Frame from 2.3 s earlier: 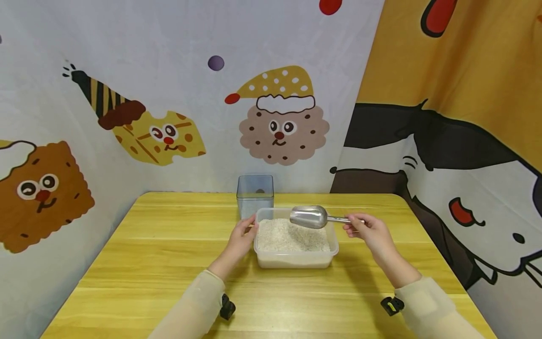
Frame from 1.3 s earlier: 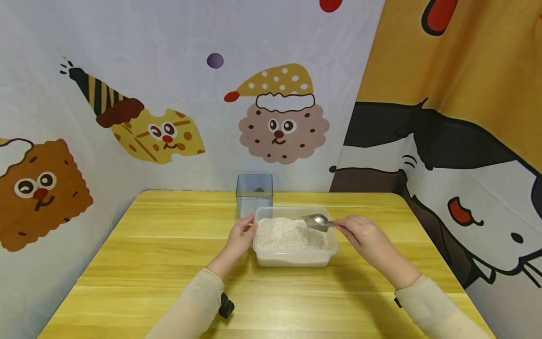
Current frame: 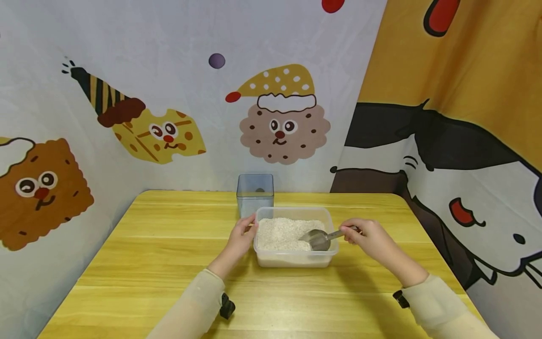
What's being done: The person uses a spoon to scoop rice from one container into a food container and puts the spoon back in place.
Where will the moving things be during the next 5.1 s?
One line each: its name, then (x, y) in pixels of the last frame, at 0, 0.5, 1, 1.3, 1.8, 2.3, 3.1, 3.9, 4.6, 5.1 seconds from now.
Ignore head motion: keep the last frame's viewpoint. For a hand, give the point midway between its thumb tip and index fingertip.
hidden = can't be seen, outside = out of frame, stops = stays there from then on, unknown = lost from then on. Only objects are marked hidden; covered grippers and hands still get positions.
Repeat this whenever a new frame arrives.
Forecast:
metal scoop: (322, 239) (316, 241) (315, 241) (314, 240) (312, 235) (313, 231) (312, 215) (299, 185) (289, 184) (287, 186)
right hand: (342, 231) (342, 234) (341, 235) (342, 234) (343, 234) (344, 232) (343, 216) (331, 189) (319, 183) (315, 181)

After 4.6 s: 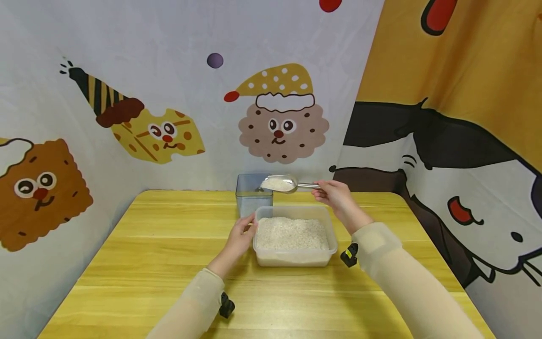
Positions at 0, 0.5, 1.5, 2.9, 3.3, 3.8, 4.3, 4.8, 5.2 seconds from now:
metal scoop: (288, 184) (286, 185) (275, 183) (297, 197) (302, 211) (302, 220) (296, 224) (294, 231) (292, 236)
right hand: (318, 183) (314, 181) (295, 180) (329, 197) (335, 211) (329, 223) (321, 226) (320, 227) (318, 230)

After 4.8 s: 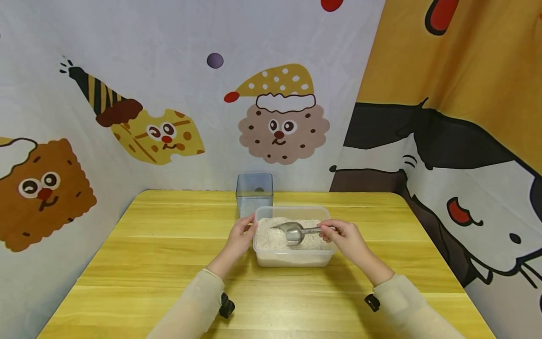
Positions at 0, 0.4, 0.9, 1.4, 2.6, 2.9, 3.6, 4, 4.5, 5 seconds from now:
metal scoop: (296, 233) (294, 238) (287, 238) (293, 231) (306, 213) (301, 202) (290, 183) (286, 184) (282, 181) (278, 180)
right hand: (321, 228) (319, 231) (311, 232) (321, 225) (337, 214) (334, 204) (321, 182) (315, 180) (307, 176) (301, 177)

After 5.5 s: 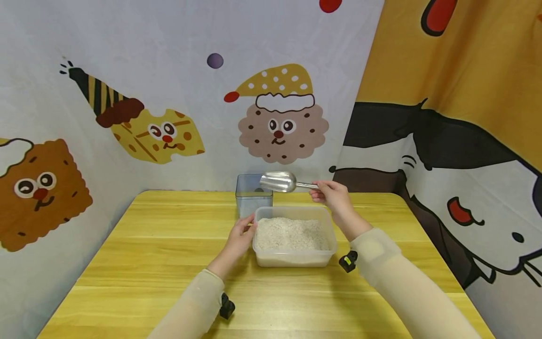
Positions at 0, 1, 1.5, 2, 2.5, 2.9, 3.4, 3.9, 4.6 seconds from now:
metal scoop: (285, 182) (307, 204) (312, 219) (319, 224) (321, 227) (321, 238) (319, 239) (313, 240) (310, 233)
right hand: (317, 182) (341, 206) (345, 215) (341, 224) (334, 231) (337, 230) (341, 230) stops

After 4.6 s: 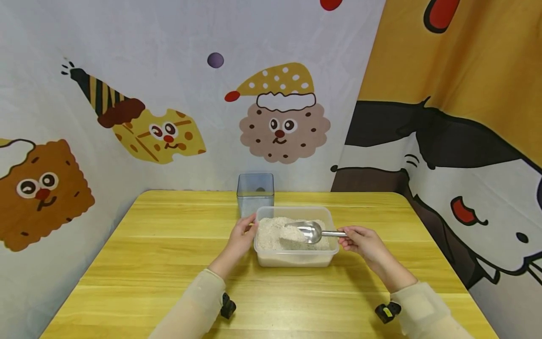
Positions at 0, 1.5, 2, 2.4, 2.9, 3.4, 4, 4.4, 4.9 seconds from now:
metal scoop: (312, 233) (302, 194) (292, 185) (286, 183) (282, 180) (279, 180) (287, 185) (298, 193) (305, 207)
right hand: (343, 232) (333, 195) (323, 185) (315, 178) (304, 174) (299, 175) (320, 183) (331, 195) (338, 209)

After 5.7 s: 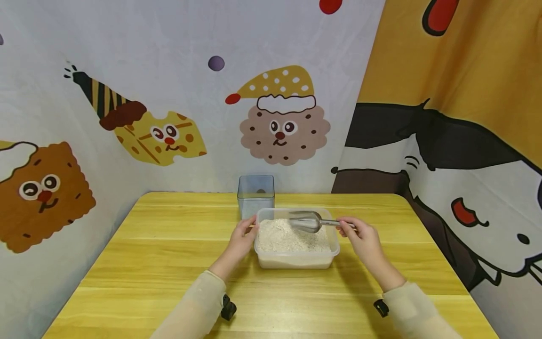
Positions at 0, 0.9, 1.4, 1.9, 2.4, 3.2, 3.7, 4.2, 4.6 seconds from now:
metal scoop: (311, 221) (302, 230) (298, 237) (293, 240) (289, 241) (300, 231) (304, 229) (306, 224) (304, 208)
right hand: (341, 222) (331, 227) (324, 231) (317, 233) (313, 234) (331, 226) (335, 226) (338, 223) (336, 209)

